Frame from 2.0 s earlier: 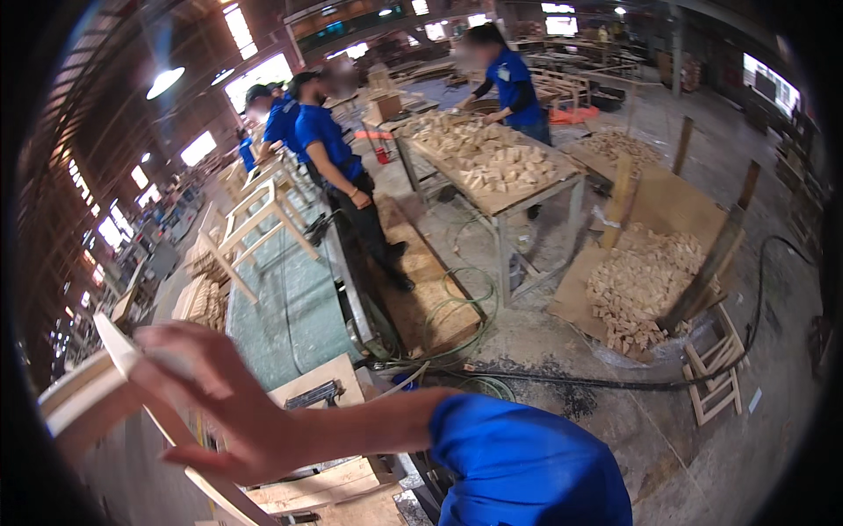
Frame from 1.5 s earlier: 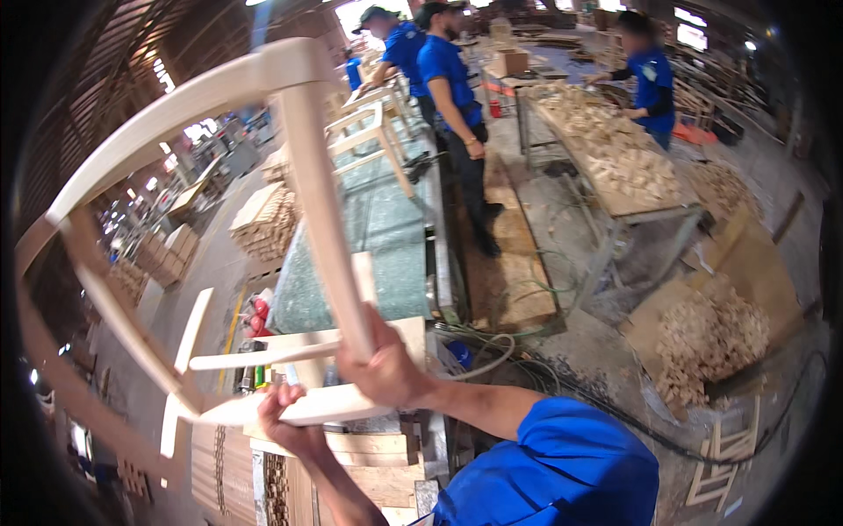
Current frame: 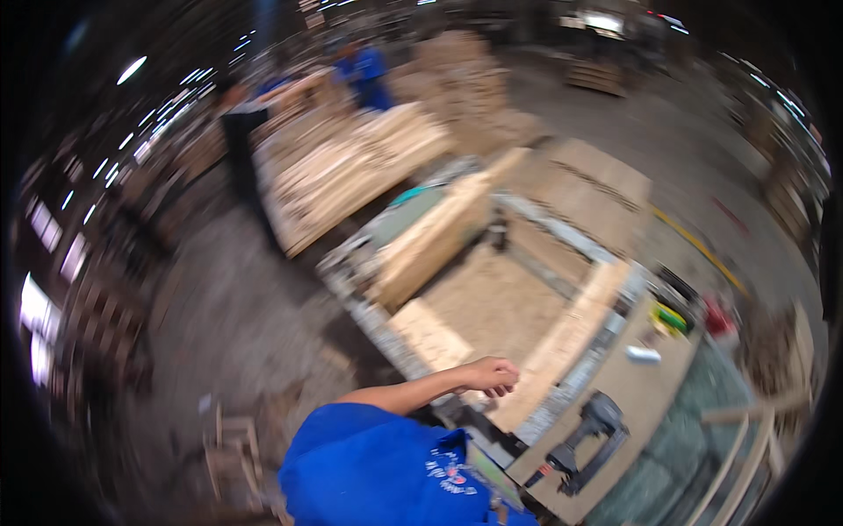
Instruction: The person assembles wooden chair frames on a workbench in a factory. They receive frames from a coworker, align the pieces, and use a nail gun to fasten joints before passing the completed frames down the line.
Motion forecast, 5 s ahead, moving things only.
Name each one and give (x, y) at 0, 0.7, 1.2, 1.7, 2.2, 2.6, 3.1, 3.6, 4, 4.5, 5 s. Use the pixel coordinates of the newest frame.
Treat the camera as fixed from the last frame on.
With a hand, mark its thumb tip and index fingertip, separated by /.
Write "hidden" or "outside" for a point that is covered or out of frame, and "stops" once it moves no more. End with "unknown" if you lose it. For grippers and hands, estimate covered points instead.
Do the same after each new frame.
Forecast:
light wooden chair frame: hidden (146, 182) (146, 182) (146, 182) (146, 182) (134, 238) (151, 227) (334, 192) (427, 225) (468, 243) (490, 253)
left hand: (517, 379)/(517, 380) (364, 378)/(366, 369) (302, 399)/(304, 407) (317, 385)/(321, 389) (206, 290)/(214, 291) (183, 281)/(185, 286) (219, 316)/(214, 317) (160, 220)/(187, 201) (309, 212)/(318, 203) (385, 223)/(386, 222) (435, 247)/(434, 250)

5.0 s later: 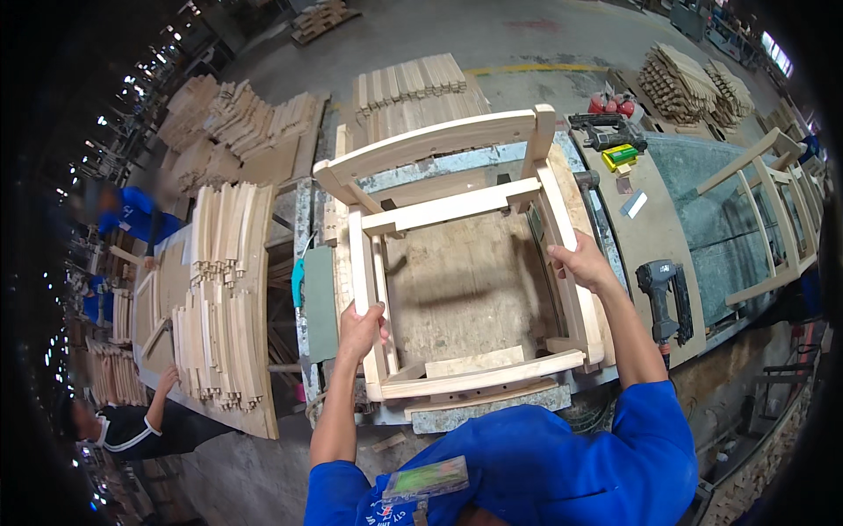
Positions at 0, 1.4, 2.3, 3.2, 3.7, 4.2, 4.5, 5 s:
light wooden chair frame: (461, 263) (454, 274) (453, 273) (455, 278) (449, 278) (451, 278) (446, 278) (453, 279)
dark-headed mallet: (591, 200) (591, 200) (591, 200) (580, 206) (560, 139) (428, 13) (331, 132) (383, 167)
left hand: (381, 305)/(381, 306) (444, 344)/(435, 355) (438, 339)/(431, 328) (446, 336)/(436, 340) (448, 335)/(438, 340) (449, 336)/(441, 343) stops
right hand: (549, 249)/(552, 244) (458, 339)/(470, 349) (460, 343)/(465, 351) (576, 220)/(586, 227) (569, 155)/(566, 174) outside/(404, 8) (350, 145)/(366, 161) (406, 187)/(417, 197)

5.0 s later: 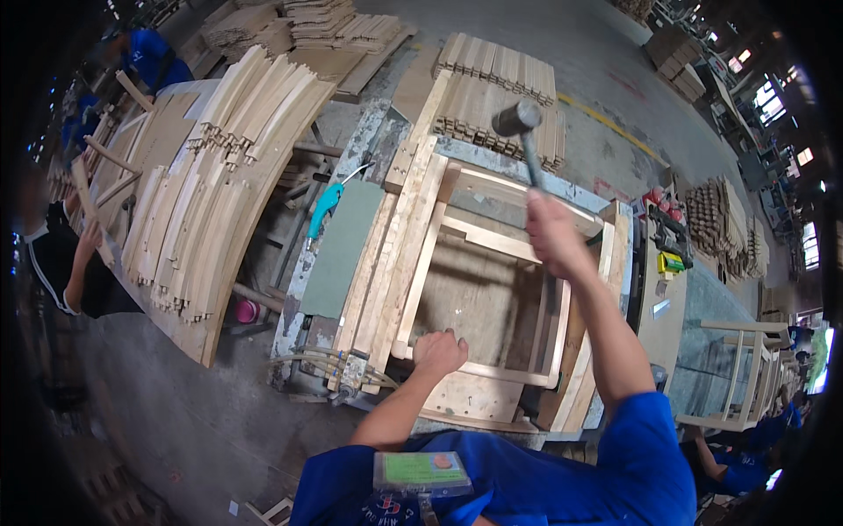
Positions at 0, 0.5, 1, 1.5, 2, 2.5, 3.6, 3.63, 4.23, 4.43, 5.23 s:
dark-headed mallet: (529, 155) (651, 288) (633, 268) (633, 268) (633, 268) (633, 268) (633, 268) (633, 268) (633, 268) (633, 268) hidden
gray pneumatic nail gun: (646, 395) (646, 395) (646, 395) (646, 393) (586, 365) (556, 354) (585, 278) (585, 279) (599, 275) (598, 273) (486, 228)
left hand: (466, 345)/(450, 345) (463, 339)/(447, 332) (455, 339)/(442, 333) (511, 348)/(509, 339) (586, 380)/(591, 382) (570, 366)/(581, 368) (576, 281)/(575, 285) (576, 281)/(575, 285) (582, 271)/(574, 253) (578, 265)/(571, 247) (474, 220)/(470, 214)
right hand: (543, 191)/(541, 206) (639, 307)/(643, 301) (626, 313)/(635, 301) (640, 386)/(657, 385) (589, 333)/(580, 357) (539, 330)/(544, 353) (599, 254)/(582, 275) (599, 254)/(582, 275) (592, 274)/(593, 267) (589, 274)/(591, 263) (494, 265)/(496, 230)

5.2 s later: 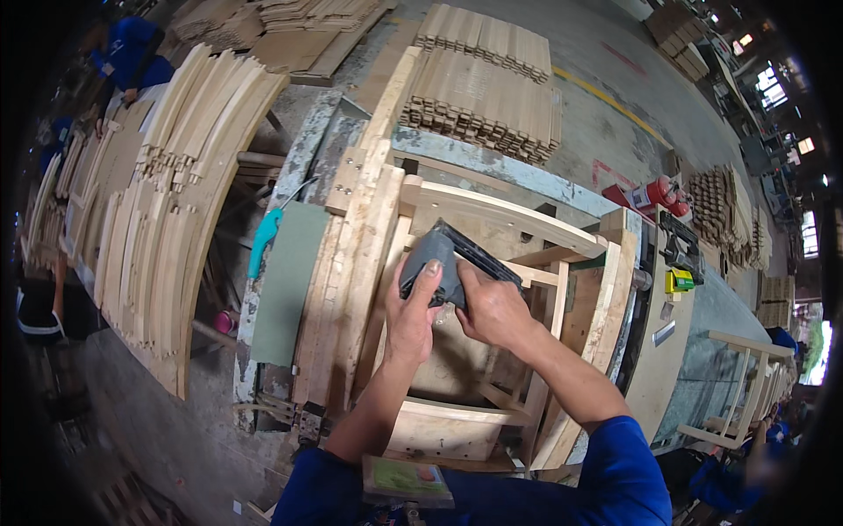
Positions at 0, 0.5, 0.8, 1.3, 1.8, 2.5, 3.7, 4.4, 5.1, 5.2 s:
light wooden chair frame: (474, 316) (474, 316) (474, 316) (474, 316) (474, 316) (474, 316) (474, 316) (466, 293) (594, 472) (624, 479)
gray pneumatic nail gun: (450, 267) (433, 251) (460, 266) (443, 259) (466, 361) (425, 384) (639, 420) (629, 420) stops
left hand: (430, 267)/(430, 247) (393, 256)/(402, 237) (429, 283)/(435, 275) (419, 280)/(433, 279) (437, 375)/(451, 375) (403, 394)/(414, 397) (395, 367)/(386, 331) (377, 331)/(399, 298) unknown
right hand: (463, 308)/(465, 263) (450, 287)/(444, 247) (450, 274)/(443, 265) (430, 266)/(427, 262) (483, 324)/(462, 334) (438, 350)/(420, 361) (631, 423)/(655, 409) (527, 367)/(529, 357) outside outside

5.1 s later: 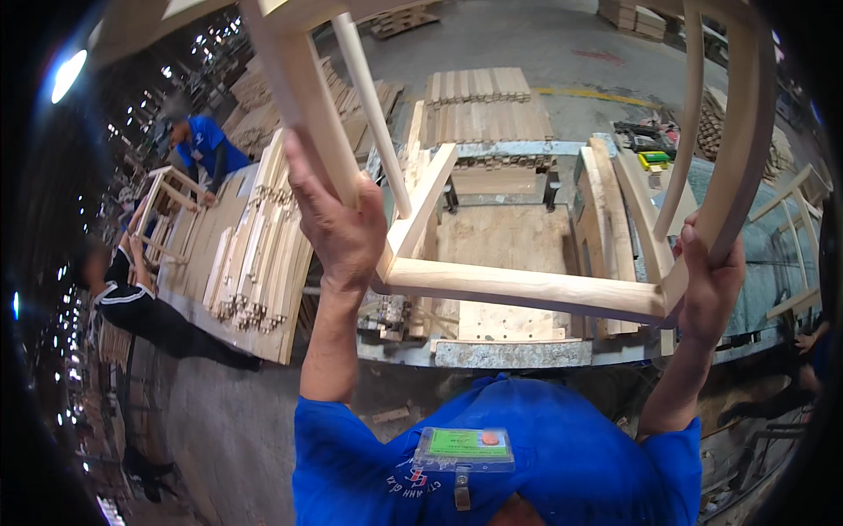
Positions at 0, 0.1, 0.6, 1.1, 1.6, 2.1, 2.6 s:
light wooden chair frame: (514, 145) (534, 141) (664, 121) (763, 204) (766, 213) (761, 220) (761, 220)
left hand: (361, 179)/(285, 135) (362, 159)/(290, 136) (643, 155)/(635, 148) (756, 237)/(752, 235) (767, 222)/(759, 214) (587, 250)/(580, 249) (554, 344)/(545, 334)
right hand: (688, 230)/(696, 217) (723, 230)/(734, 214) unknown

